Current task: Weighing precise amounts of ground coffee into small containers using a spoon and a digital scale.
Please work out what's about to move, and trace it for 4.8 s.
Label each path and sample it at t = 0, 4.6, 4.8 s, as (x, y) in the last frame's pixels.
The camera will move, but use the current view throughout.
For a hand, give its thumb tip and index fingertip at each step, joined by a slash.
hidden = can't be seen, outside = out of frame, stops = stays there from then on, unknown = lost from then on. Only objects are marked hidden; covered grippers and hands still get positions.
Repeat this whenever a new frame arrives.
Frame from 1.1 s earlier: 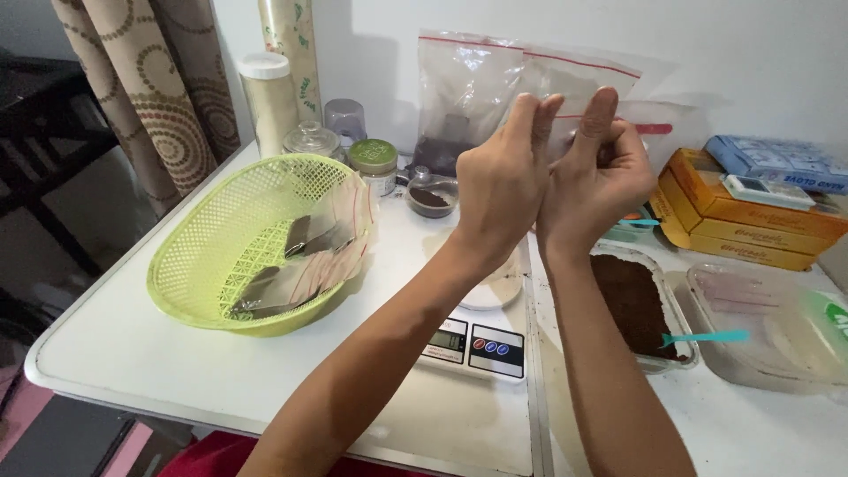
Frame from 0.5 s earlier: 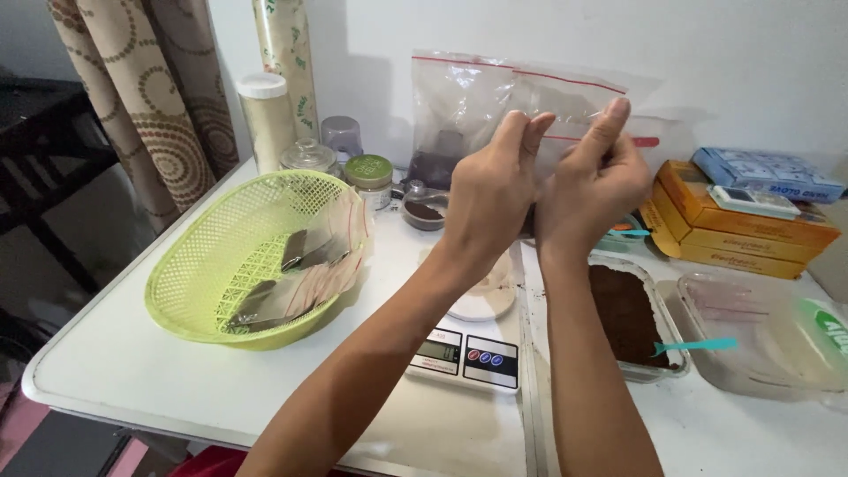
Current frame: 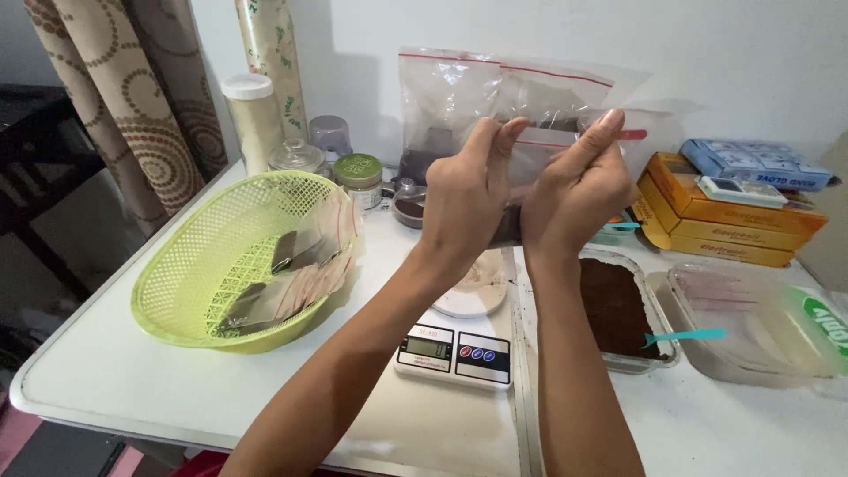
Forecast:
left hand: (519, 128)/(510, 154) (345, 340)/(352, 291) (437, 238)/(452, 203)

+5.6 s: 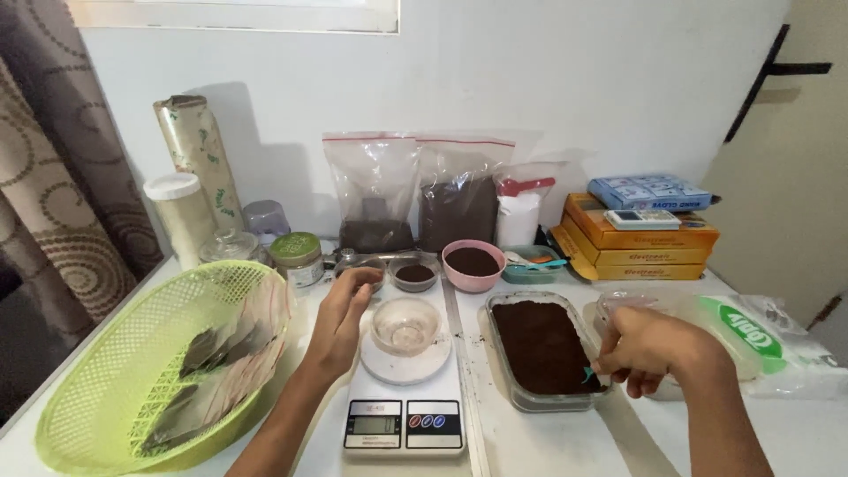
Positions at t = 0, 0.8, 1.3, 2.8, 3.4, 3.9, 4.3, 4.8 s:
teal plastic spoon: (590, 372) (570, 295) (561, 322) (541, 285) (556, 327) (552, 314) (464, 304) (520, 314)
left hand: (366, 286)/(383, 276) (373, 295)/(389, 289) (374, 293)/(388, 292) (352, 292)/(382, 295) (354, 291)/(382, 295) (355, 292)/(381, 303) stops
right hand: (598, 370)/(606, 367) (581, 287)/(576, 289) (574, 315)/(570, 317) (561, 285)/(555, 282) (570, 322)/(564, 325) (578, 308)/(571, 313) (494, 296)/(492, 298) (545, 317)/(535, 309)

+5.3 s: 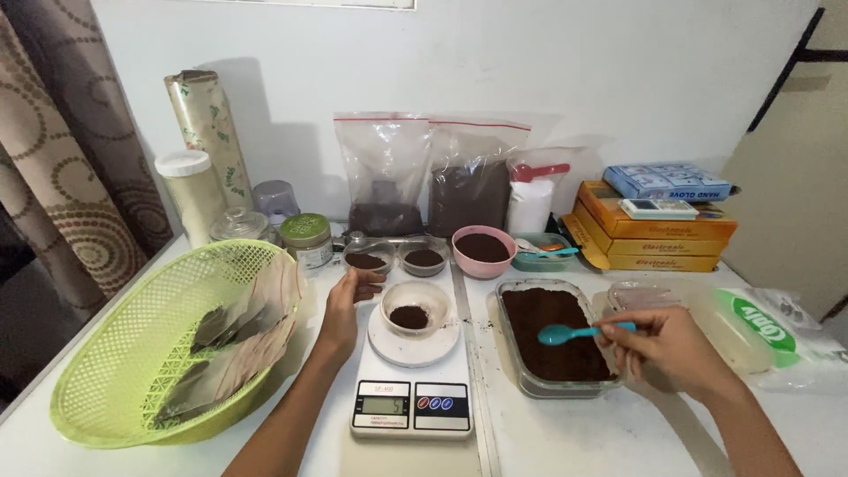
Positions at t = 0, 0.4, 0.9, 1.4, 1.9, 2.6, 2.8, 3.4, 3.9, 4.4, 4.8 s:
teal plastic spoon: (583, 333) (583, 321) (575, 350) (578, 321) (558, 338) (574, 323) (576, 317) (452, 302) (538, 277) (579, 307) (568, 294)
right hand: (605, 330)/(592, 329) (612, 325)/(599, 322) (597, 350)/(582, 344) (602, 329)/(595, 318) (568, 341)/(562, 343) (592, 326)/(587, 330) (601, 322)/(595, 326) (466, 307)/(466, 301) (560, 283)/(552, 274) (603, 306)/(594, 301) (591, 301)/(586, 290)

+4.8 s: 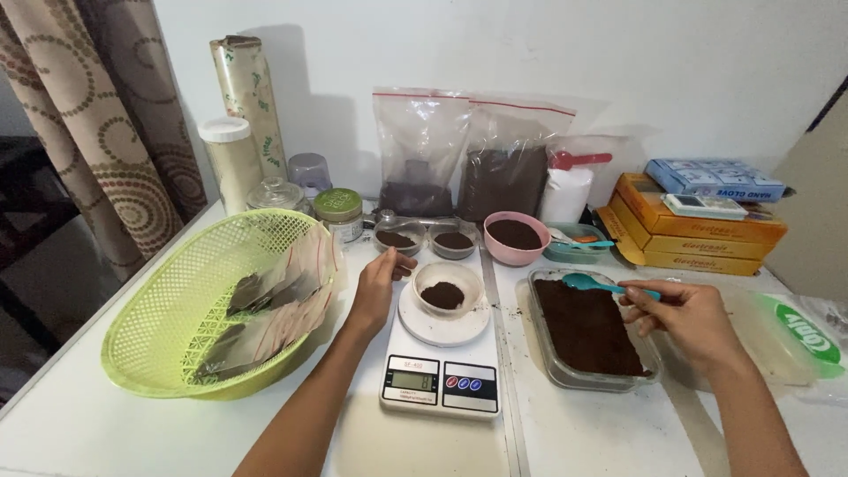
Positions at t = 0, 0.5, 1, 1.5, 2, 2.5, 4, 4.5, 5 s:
teal plastic spoon: (604, 288) (598, 309) (600, 296) (536, 270) (504, 256) (629, 266) (604, 297) (585, 268) (488, 271)
right hand: (629, 297)/(624, 285) (614, 310)/(609, 311) (632, 294)/(625, 298) (570, 265)/(565, 268) (521, 255)/(520, 251) (648, 254)/(648, 263) (611, 272)/(610, 293) (602, 247)/(607, 268) (501, 260)/(495, 268)

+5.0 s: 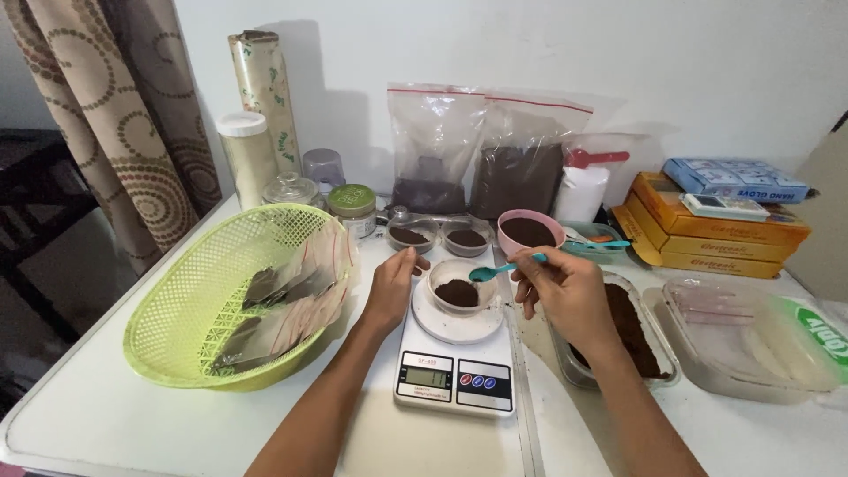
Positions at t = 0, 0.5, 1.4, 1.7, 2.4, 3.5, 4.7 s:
teal plastic spoon: (505, 268) (658, 278) (642, 303) (653, 286) (580, 266) (632, 269) (608, 292)
right hand: (518, 257)/(511, 265) (675, 249)/(671, 282) (650, 269)/(644, 293) (670, 257)/(655, 273) (607, 242)/(598, 258) (657, 242)/(648, 276) (622, 262)/(616, 288)

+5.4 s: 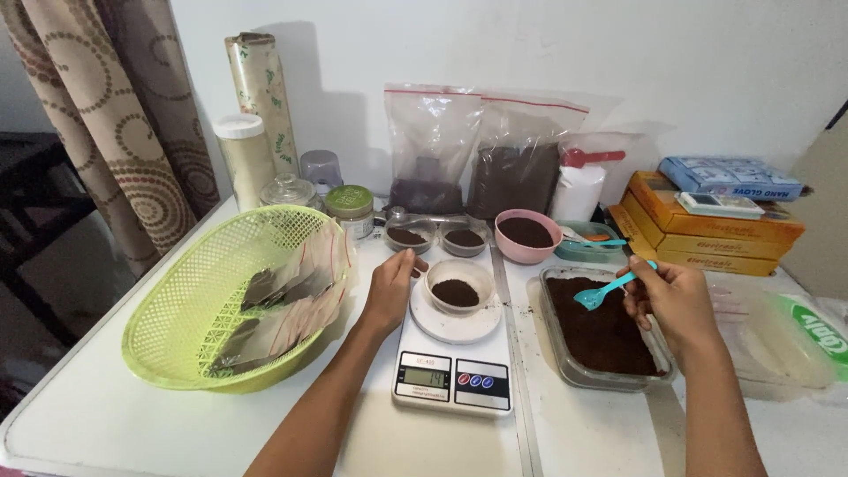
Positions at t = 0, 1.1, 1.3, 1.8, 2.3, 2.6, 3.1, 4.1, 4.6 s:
teal plastic spoon: (611, 286) (541, 254) (575, 250) (607, 298) (619, 282) (625, 279) (609, 290) (499, 266) (600, 252)
right hand: (630, 259)/(618, 280) (544, 243)/(528, 252) (610, 227)/(585, 244) (622, 253)/(611, 282) (650, 245)/(633, 272) (655, 245)/(639, 272) (634, 255)/(621, 285) (526, 253)/(513, 259) (640, 240)/(619, 251)

